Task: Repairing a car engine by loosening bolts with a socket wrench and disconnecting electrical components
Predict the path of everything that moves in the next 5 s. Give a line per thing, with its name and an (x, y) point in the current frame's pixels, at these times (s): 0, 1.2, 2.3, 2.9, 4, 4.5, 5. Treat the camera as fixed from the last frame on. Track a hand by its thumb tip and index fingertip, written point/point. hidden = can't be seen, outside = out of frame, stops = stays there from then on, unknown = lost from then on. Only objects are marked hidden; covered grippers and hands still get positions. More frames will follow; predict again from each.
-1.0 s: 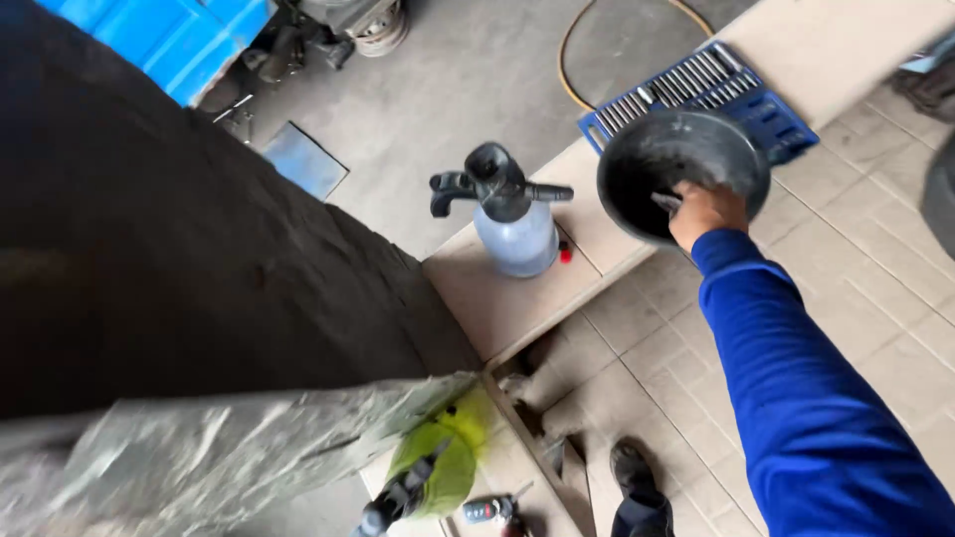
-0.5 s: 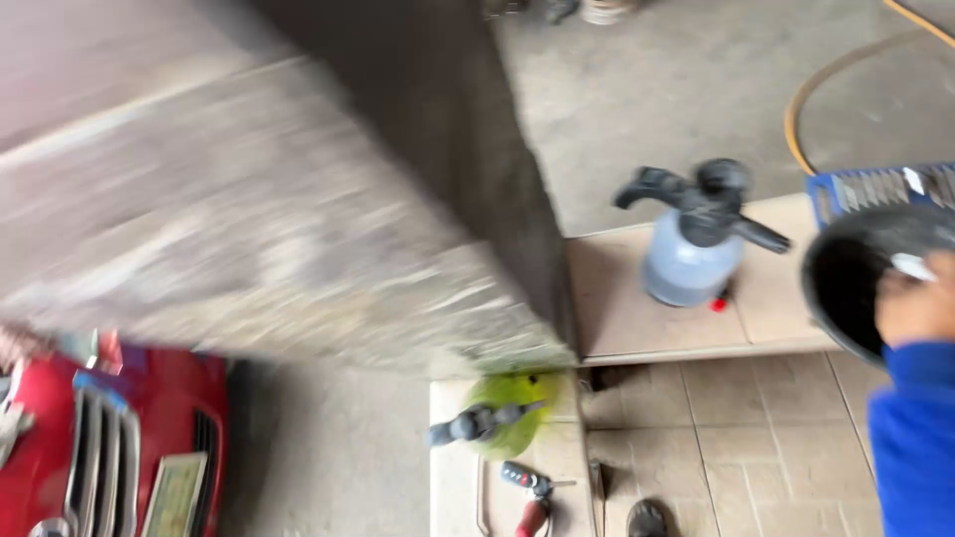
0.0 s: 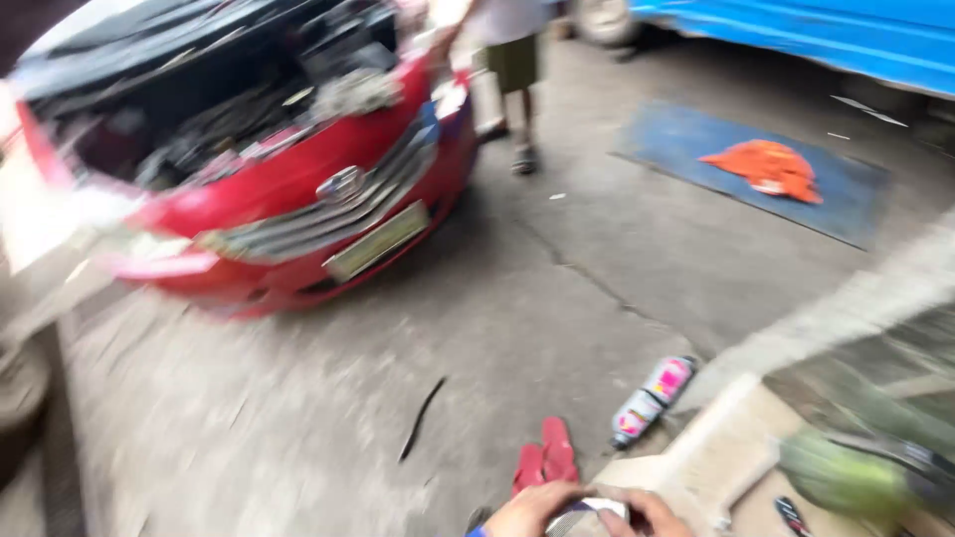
small silver-white tube: (594, 507) outside outside (112, 492) outside outside outside
small white tube cap: hidden outside outside (11, 300) stops
left hand: (571, 509)/(574, 489) outside outside (96, 486)/(124, 477) outside outside (2, 428)/outside

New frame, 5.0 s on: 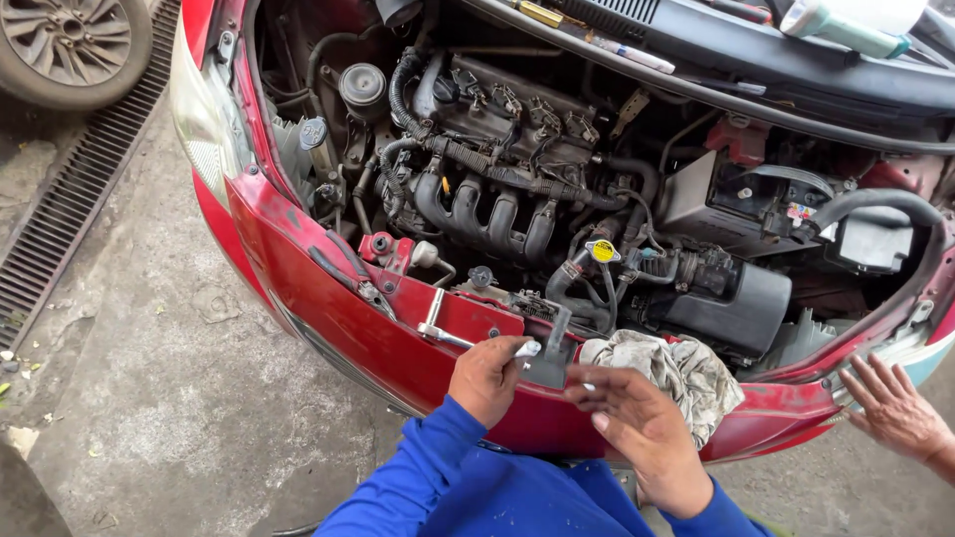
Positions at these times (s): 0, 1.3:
small silver-white tube: (527, 349) (499, 263)
left hand: (521, 360)/(529, 341) (508, 257)/(495, 263)
right hand: (595, 416)/(585, 384) (618, 159)/(617, 123)

